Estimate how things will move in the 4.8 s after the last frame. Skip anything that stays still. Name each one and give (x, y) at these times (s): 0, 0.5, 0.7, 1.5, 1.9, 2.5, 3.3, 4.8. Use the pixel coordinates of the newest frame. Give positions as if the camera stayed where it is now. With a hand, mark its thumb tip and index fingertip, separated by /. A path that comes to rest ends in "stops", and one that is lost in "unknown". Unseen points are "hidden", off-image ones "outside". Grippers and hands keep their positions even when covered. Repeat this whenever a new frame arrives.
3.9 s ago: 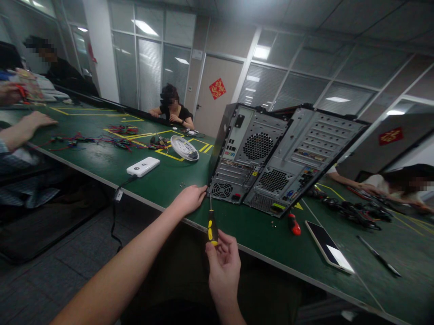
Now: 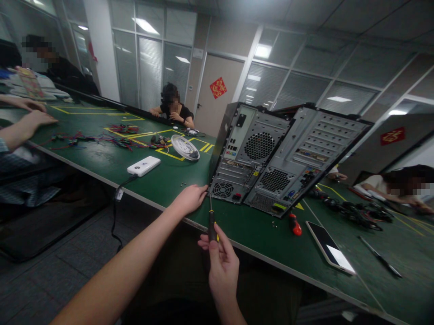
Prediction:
right hand: (213, 238)/(212, 224) (213, 239)/(213, 224) (213, 239)/(212, 224) (212, 237)/(213, 223) (207, 240)/(211, 226) (204, 242)/(210, 226) (205, 241)/(209, 227) (209, 240)/(212, 227)

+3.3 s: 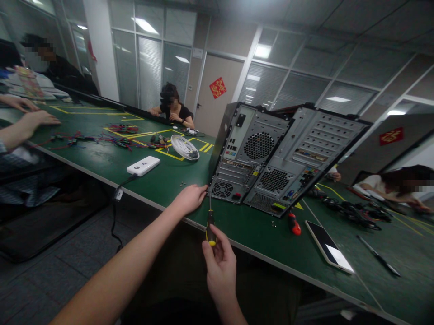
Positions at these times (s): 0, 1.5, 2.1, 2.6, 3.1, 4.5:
right hand: (204, 240)/(209, 226) (208, 240)/(212, 226) (210, 238)/(215, 228) (211, 238)/(218, 227) (209, 238)/(215, 229) (210, 239)/(215, 230)

